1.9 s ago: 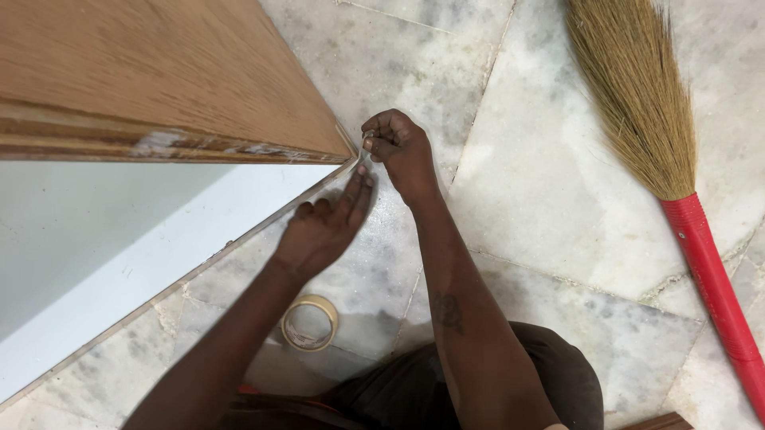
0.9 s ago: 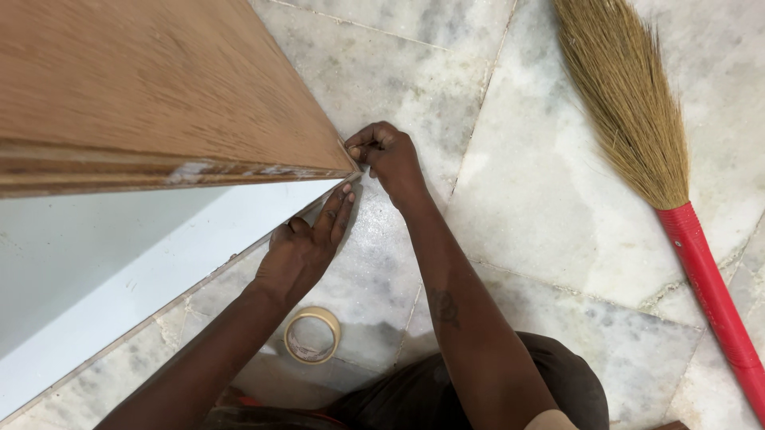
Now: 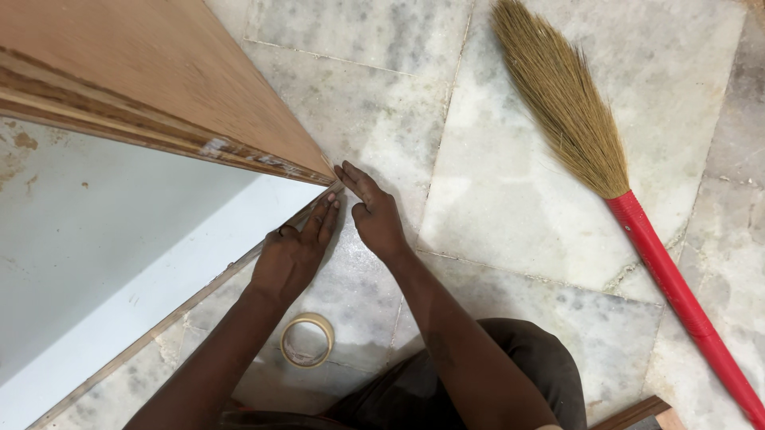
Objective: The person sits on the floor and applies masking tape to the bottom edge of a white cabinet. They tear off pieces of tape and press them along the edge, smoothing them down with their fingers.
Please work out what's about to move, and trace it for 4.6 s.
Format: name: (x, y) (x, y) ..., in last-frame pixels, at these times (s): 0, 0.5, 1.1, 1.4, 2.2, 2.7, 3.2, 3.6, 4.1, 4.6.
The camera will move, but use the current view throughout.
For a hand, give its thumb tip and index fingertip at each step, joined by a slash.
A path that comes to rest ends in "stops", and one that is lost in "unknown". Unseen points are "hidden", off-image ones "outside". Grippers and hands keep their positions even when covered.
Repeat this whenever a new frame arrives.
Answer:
left hand: (303, 237)/(330, 202) (294, 234)/(321, 195) (296, 337)/(277, 297) (300, 318)/(281, 290) (264, 286)/(266, 289) outside (281, 361)/(280, 331) (300, 258)/(307, 234) (251, 263)/(281, 232) (232, 277)/(283, 236)
right hand: (362, 212)/(346, 161) (360, 177)/(357, 126) (313, 252)/(335, 200) (306, 238)/(332, 188) (310, 291)/(296, 273) (335, 372)/(335, 362) (324, 289)/(321, 272) (295, 235)/(287, 216) (289, 240)/(277, 226) (283, 245)/(266, 234)

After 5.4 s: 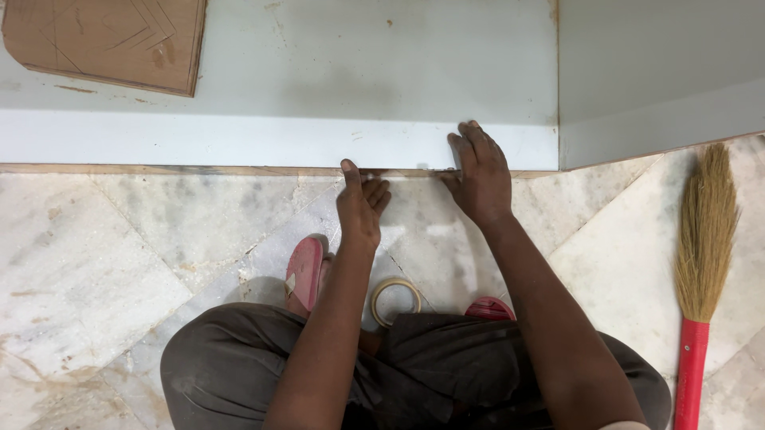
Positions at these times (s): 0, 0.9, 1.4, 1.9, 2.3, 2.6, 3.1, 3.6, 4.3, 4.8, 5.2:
left hand: (343, 165)/(371, 176) (344, 164)/(376, 170) (347, 165)/(380, 171) (249, 148)/(276, 158) (234, 147)/(259, 161) (233, 144)/(257, 153) (163, 146)/(175, 149) (177, 143)/(182, 146) (173, 134)/(212, 163) (167, 149)/(210, 164) outside
right hand: (439, 179)/(454, 138) (445, 179)/(460, 132) (445, 177)/(464, 123) (376, 180)/(382, 122) (318, 171)/(313, 117) (318, 169)/(310, 116) (265, 188)/(257, 122) (246, 170)/(218, 117) (246, 163)/(215, 111) (248, 166)/(215, 116) (259, 179)/(231, 129)

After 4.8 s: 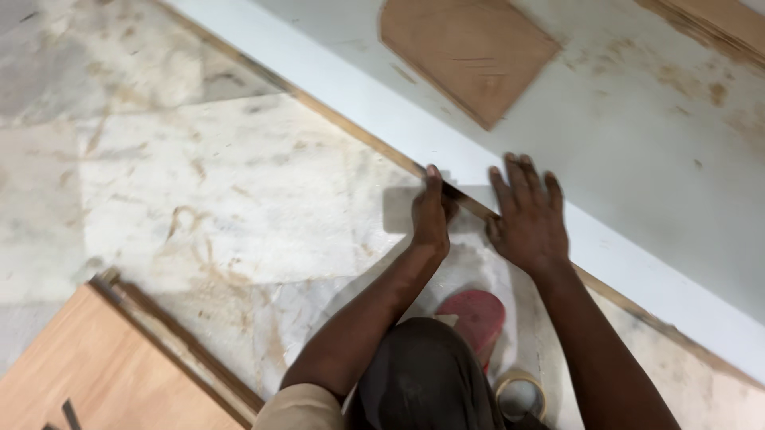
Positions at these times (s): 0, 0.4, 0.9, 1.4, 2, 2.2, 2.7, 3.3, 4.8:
left hand: (429, 169)/(444, 195) (321, 107)/(314, 114) (305, 106)/(296, 107) (228, 78)/(231, 60) (350, 137)/(341, 129) (377, 151)/(359, 145) (432, 182)/(399, 169) (393, 154)/(361, 137) (398, 159)/(404, 118)
right hand: (489, 222)/(496, 172) (488, 236)/(498, 186) (487, 232)/(495, 183) (478, 227)/(487, 180) (481, 221)/(489, 175) (479, 222)/(487, 174) (483, 220)/(491, 174) (479, 218)/(488, 173) (526, 245)/(548, 198)

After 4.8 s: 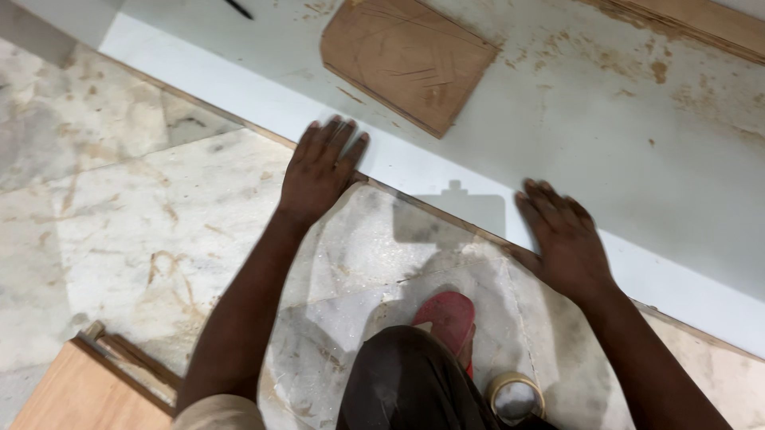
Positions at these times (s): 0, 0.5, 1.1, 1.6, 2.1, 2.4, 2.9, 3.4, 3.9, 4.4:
left hand: (362, 177)/(359, 135) (410, 201)/(419, 162) (446, 223)/(465, 180) (512, 266)/(531, 217) (500, 258)/(523, 221) (561, 290)/(581, 258) (597, 307)/(626, 274) (618, 312)/(638, 277) (620, 313)/(633, 278) (630, 308)/(654, 279)
right hand: (507, 247)/(523, 195) (524, 259)/(545, 206) (521, 263)/(541, 204) (508, 263)/(539, 203) (634, 324)/(669, 264) (663, 339)/(708, 286) (662, 340)/(702, 285) (662, 337)/(706, 282) (659, 335)/(701, 283) (678, 358)/(712, 308)

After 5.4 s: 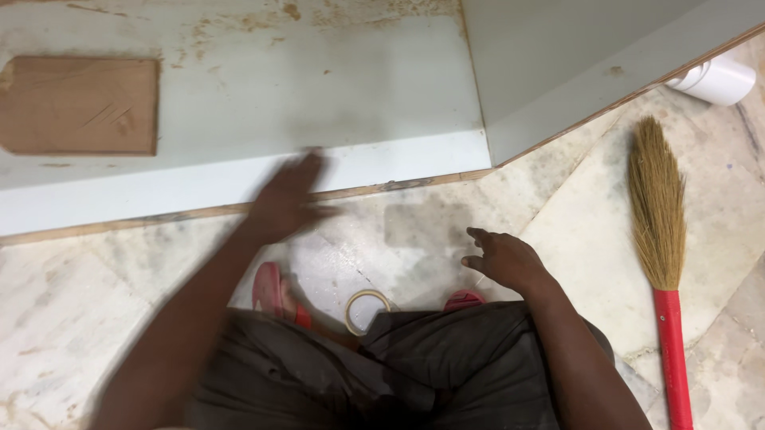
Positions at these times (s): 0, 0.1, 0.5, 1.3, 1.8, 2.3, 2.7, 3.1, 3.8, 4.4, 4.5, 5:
roll of masking tape: (367, 312) (367, 312) (367, 312) (359, 280) (353, 261) outside outside outside outside (419, 403) (424, 400) (423, 379)
left hand: (334, 213)/(320, 159) (225, 201)/(174, 166) (345, 205)/(353, 199) (388, 300)/(366, 295) (365, 264)/(355, 256) (374, 400)/(397, 364) (383, 419)/(394, 391) outside outside/(370, 408) (378, 401)/(373, 390) (381, 393)/(372, 384) (375, 364)/(374, 348)
right hand: (468, 263)/(474, 232) (467, 262)/(471, 232) (402, 235)/(412, 217) (527, 361)/(425, 304) (487, 416)/(478, 382) (487, 393)/(486, 368) outside/(434, 421) outside (417, 419)/(419, 423) (424, 400)/(424, 401) (426, 400)/(427, 401) (420, 389)/(428, 388)

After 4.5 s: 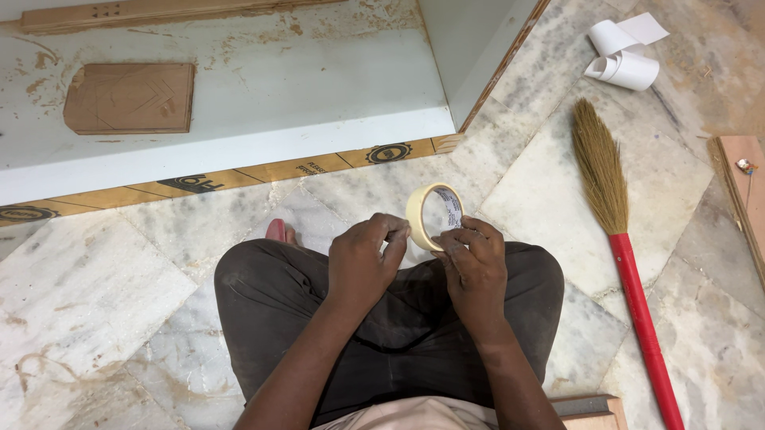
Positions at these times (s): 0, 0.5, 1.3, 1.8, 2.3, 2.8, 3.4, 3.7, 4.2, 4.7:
roll of masking tape: (435, 216) (433, 211) (428, 211) (439, 197) (456, 181) (456, 175) (452, 169) (454, 172) (452, 189) (447, 199)
left hand: (406, 231)/(399, 226) (400, 219)/(398, 209) (400, 233)/(395, 228) (426, 207)/(413, 195) (437, 151)/(434, 155) (438, 123)/(437, 119) (437, 118)/(433, 97) (445, 125)/(437, 96) (440, 121)/(434, 104) (440, 126)/(436, 103)
right hand: (439, 251)/(439, 237) (433, 247)/(439, 232) (431, 246)/(431, 229) (433, 231)/(437, 215) (450, 176)/(453, 177) (460, 156)/(456, 160) (455, 153)/(453, 154) (456, 154)/(455, 155) (454, 165)/(450, 169) (448, 171)/(444, 182)

